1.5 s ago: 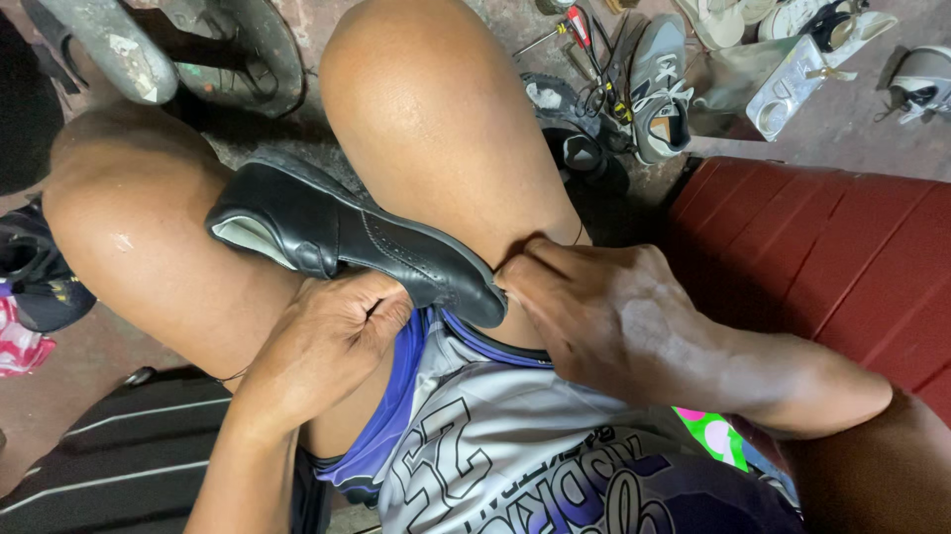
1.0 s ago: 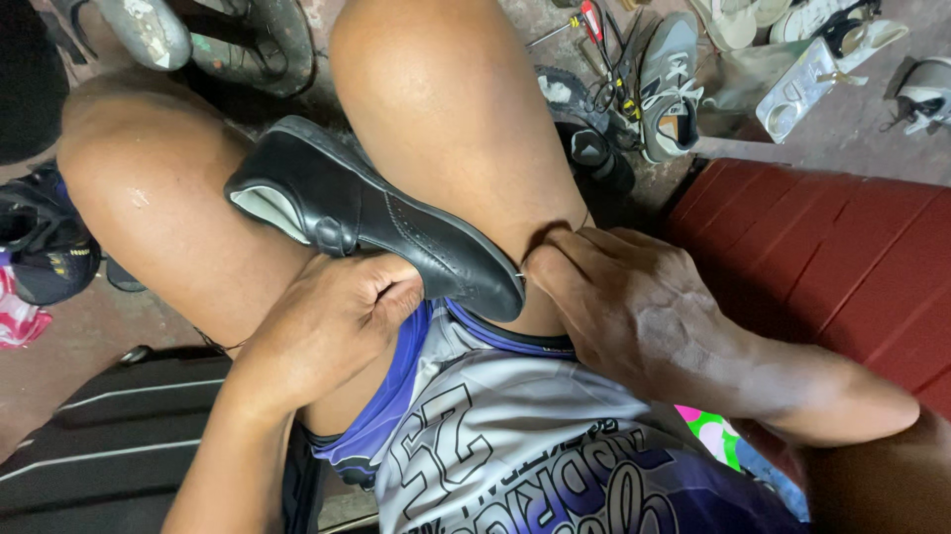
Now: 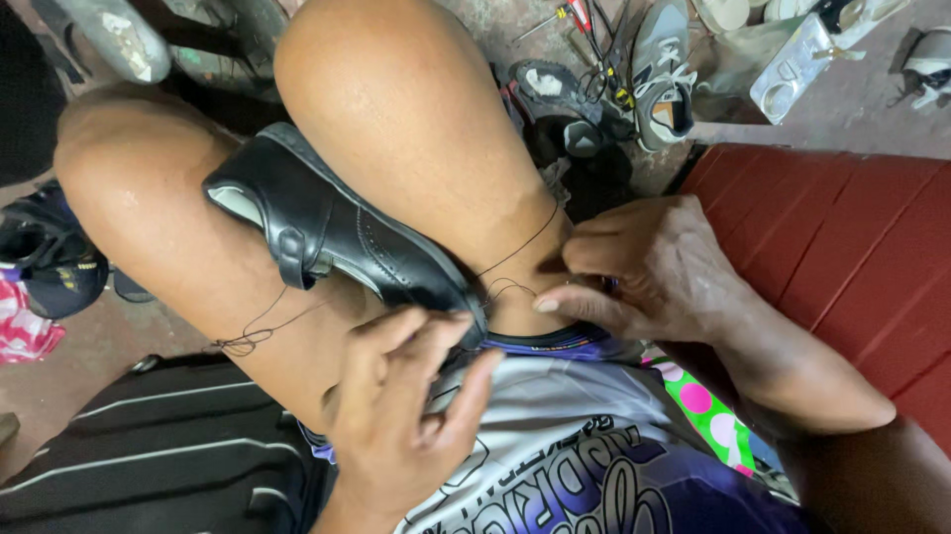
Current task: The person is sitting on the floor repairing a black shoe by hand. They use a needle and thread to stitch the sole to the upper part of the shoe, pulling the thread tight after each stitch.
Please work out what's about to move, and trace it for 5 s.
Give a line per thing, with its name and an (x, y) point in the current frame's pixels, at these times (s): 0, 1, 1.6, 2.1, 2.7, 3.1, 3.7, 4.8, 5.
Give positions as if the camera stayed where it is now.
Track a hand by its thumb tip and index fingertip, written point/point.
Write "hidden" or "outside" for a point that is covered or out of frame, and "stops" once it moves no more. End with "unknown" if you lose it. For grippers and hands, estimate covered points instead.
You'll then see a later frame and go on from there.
black leather strap shoe: (345, 234) (345, 234) (345, 234) (345, 234) (345, 234) (345, 234) (345, 234) (316, 243) (316, 237)
stitching awl with brass handle: (572, 277) (547, 290) (572, 265) (570, 294) (522, 305) (543, 314) (615, 300) (542, 305) (540, 308)
black thread: (508, 282) (500, 281) (499, 281) (507, 316) (494, 266) (486, 286) (517, 315) (505, 328) (499, 340)
left hand: (485, 355)/(453, 323) (418, 294)/(420, 271) (484, 321)/(480, 282) (507, 331)/(494, 304) (394, 307)/(384, 298) (343, 334)/(333, 274) (408, 317)/(399, 271) (527, 355)/(437, 212) (520, 347)/(446, 221)
right hand: (542, 307)/(603, 276) (524, 312)/(508, 268) (531, 280)/(525, 262) (534, 339)/(538, 332) (479, 369)/(471, 288) (508, 360)/(519, 347) (580, 334)/(578, 336) (576, 296)/(549, 265) (550, 327)/(512, 291)

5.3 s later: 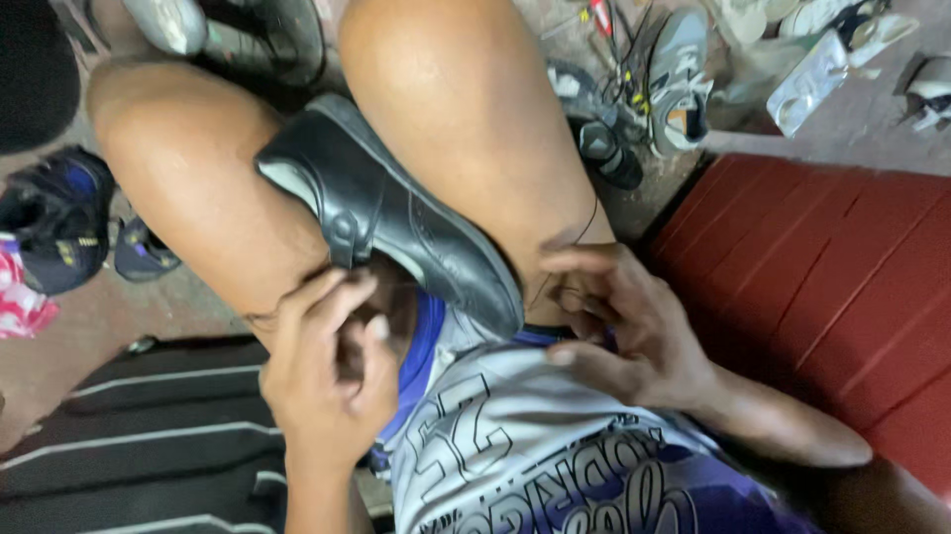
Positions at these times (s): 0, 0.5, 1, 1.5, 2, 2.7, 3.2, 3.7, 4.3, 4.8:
black leather strap shoe: (389, 215) (387, 206) (386, 210) (388, 215) (368, 213) (375, 210) (360, 212) (359, 209) (353, 220) (372, 220)
stitching awl with brass handle: (572, 301) (575, 274) (571, 277) (563, 282) (604, 311) (537, 287) (612, 279) (556, 265) (561, 264) (554, 322)
black thread: (542, 289) (294, 294) (271, 301) (281, 305) (530, 288) (393, 278) (536, 299) (556, 243) (532, 268) (611, 248)
left hand: (381, 307)/(370, 280) (224, 330)/(209, 410) (338, 326)/(351, 303) (409, 276)/(408, 266) (418, 274)/(396, 257) (386, 298)/(381, 285) (406, 284)/(397, 249) (422, 271)/(409, 264) (454, 323)/(424, 315) (445, 338)/(443, 301)
right hand: (550, 360)/(554, 264) (509, 306)/(508, 234) (514, 313)/(514, 237) (510, 322)/(508, 241) (560, 377)/(550, 239) (489, 358)/(504, 251) (578, 293)/(586, 305) (538, 285)/(546, 308) (583, 237)/(541, 278) (590, 319)/(559, 303)

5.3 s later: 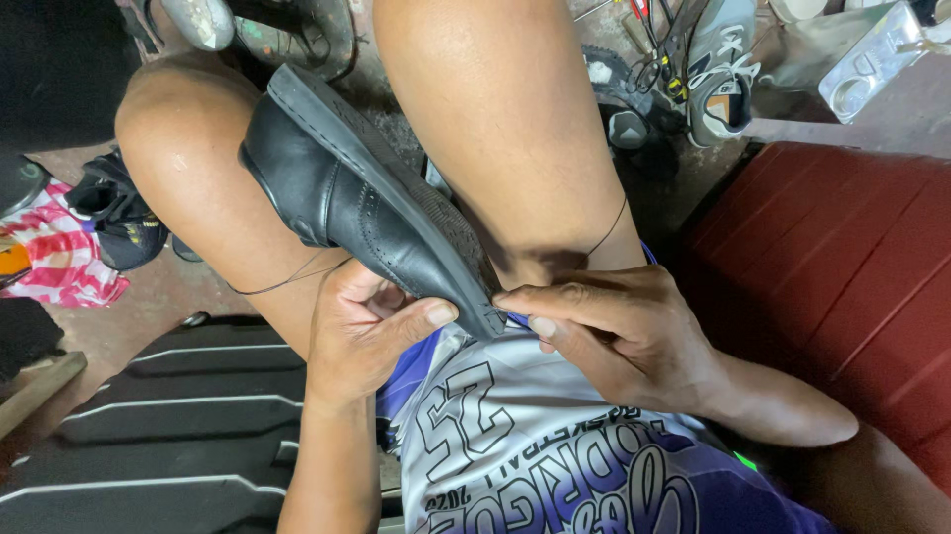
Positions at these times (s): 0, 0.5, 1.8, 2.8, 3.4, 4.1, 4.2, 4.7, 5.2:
black leather strap shoe: (369, 200) (355, 182) (346, 186) (346, 186) (372, 194) (367, 174) (369, 169) (360, 198) (365, 185)
stitching awl with brass handle: (513, 313) (497, 273) (509, 252) (544, 240) (508, 258) (498, 251) (503, 248) (542, 257) (603, 253)
black thread: (609, 230) (609, 230) (253, 265) (241, 262) (276, 268) (258, 257) (257, 252) (524, 248) (524, 268)
left hand: (447, 312)/(445, 274) (460, 286)/(442, 274) (377, 287)/(373, 276) (290, 318)/(306, 330) (412, 260)/(403, 266) (424, 248)/(434, 239) (417, 247)/(429, 237) (406, 264)/(408, 253) (463, 321)/(430, 296)
right hand: (542, 324)/(511, 297) (559, 299)/(512, 262) (538, 258)/(526, 251) (565, 252)/(542, 242) (551, 270)/(522, 249) (524, 270)/(504, 244) (535, 265)/(512, 242) (515, 272)/(584, 245) (562, 273)/(649, 257)

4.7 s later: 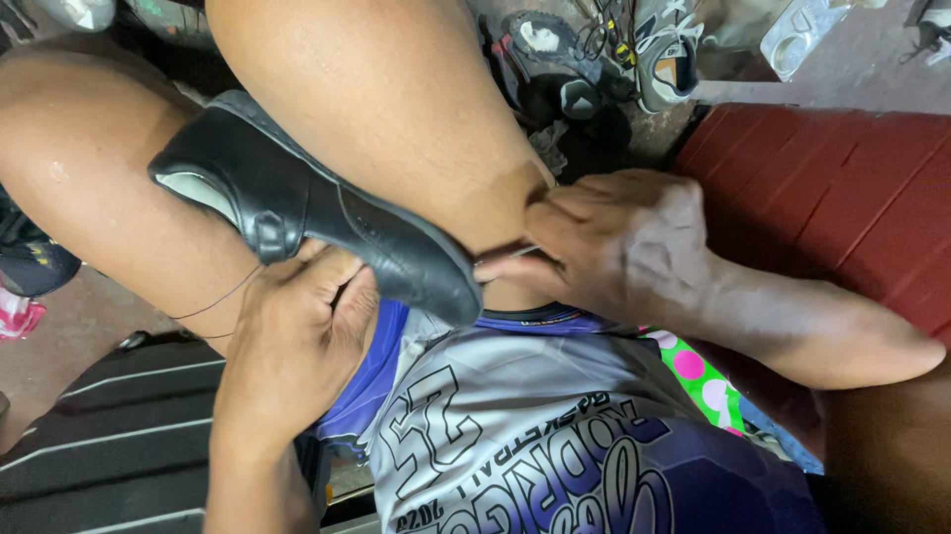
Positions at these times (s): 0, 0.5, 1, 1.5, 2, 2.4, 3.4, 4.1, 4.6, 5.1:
black leather strap shoe: (315, 208) (317, 201) (317, 201) (317, 201) (292, 202) (302, 190) (329, 210) (337, 203) (372, 236) (372, 239)
stitching awl with brass handle: (520, 251) (583, 240) (558, 267) (595, 302) (590, 258) (543, 172) (566, 281) (533, 264) (555, 279) (546, 288)
black thread: (502, 248) (503, 264) (497, 281) (546, 253) (498, 295) (498, 242) (505, 264) (252, 288) (249, 308) (263, 308)
left hand: (375, 272)/(377, 260) (445, 333)/(406, 312) (450, 285)/(435, 274) (364, 286)/(346, 221) (511, 328)/(481, 197) (528, 325)/(450, 173) (322, 317)/(323, 297) (278, 318)/(247, 396) (331, 343)/(343, 327) (419, 291)/(403, 284)
right hand: (494, 269)/(563, 234) (543, 265)/(630, 240) (517, 333)/(521, 256) (553, 338)/(562, 337) (531, 290)/(549, 289) (561, 172)/(566, 180) (527, 322)/(521, 239) (478, 300)/(467, 224) (506, 321)/(501, 247) (499, 325)/(488, 257)

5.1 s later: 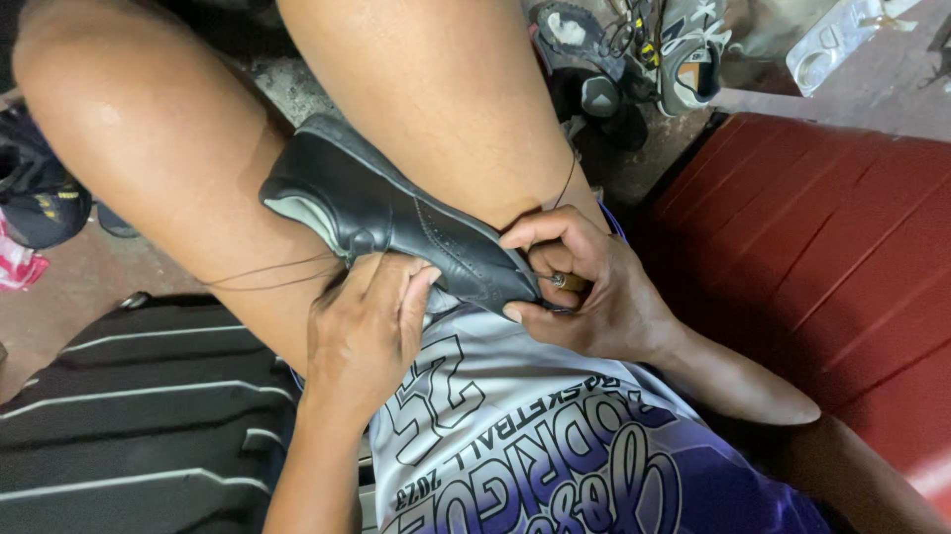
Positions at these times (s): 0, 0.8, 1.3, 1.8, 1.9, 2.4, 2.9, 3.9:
black leather strap shoe: (397, 215) (379, 215) (381, 221) (398, 230) (402, 224) (372, 226) (283, 217) (346, 237)
stitching awl with brass handle: (563, 280) (532, 285) (552, 282) (551, 258) (559, 239) (540, 221) (584, 273) (631, 280)
black thread: (275, 276) (265, 274) (259, 283) (259, 278) (257, 281) (219, 279) (481, 314) (510, 336)
left hand: (435, 273)/(420, 265) (411, 282)/(402, 313) (417, 296)/(400, 283) (424, 294)/(380, 311) (425, 291)/(369, 319) (487, 306)/(464, 304) (368, 323)/(371, 271) (356, 291)/(357, 292)
right hand: (511, 315)/(509, 245) (486, 347)/(503, 246) (536, 305)/(546, 286) (544, 273)/(556, 296) (553, 249)/(562, 280) (532, 229)/(539, 262) (581, 242)/(555, 260) (632, 255)/(617, 260)

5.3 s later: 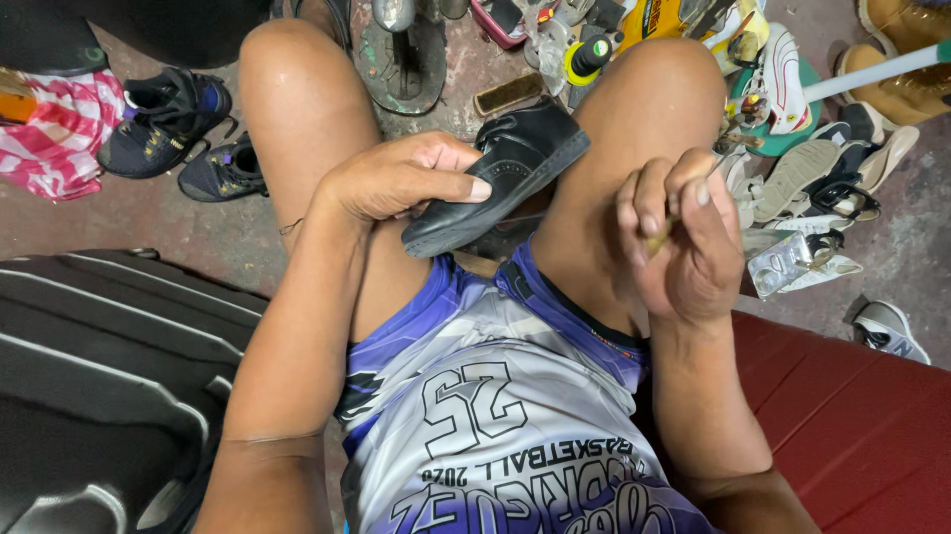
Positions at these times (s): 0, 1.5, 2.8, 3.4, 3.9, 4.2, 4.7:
black leather strap shoe: (502, 175) (491, 113) (492, 121) (475, 109) (499, 108) (481, 97) (493, 73)
stitching awl with brass handle: (666, 225) (615, 146) (678, 162) (620, 233) (670, 184) (655, 181) (758, 183)
black thread: (587, 245) (442, 123) (621, 173) (580, 203) (614, 191) (607, 172) (604, 168)
left hand: (484, 193)/(490, 208) (541, 257)/(483, 226) (454, 204)/(456, 198) (489, 207)/(445, 185) (493, 196)/(461, 182) (545, 228)/(508, 216) (505, 160)/(506, 155)
right hand: (705, 185)/(683, 212) (578, 118)/(586, 148) (678, 179)/(670, 197) (591, 231)/(601, 252) (642, 194)/(644, 229) (627, 183)/(625, 216) (786, 155)/(757, 153)

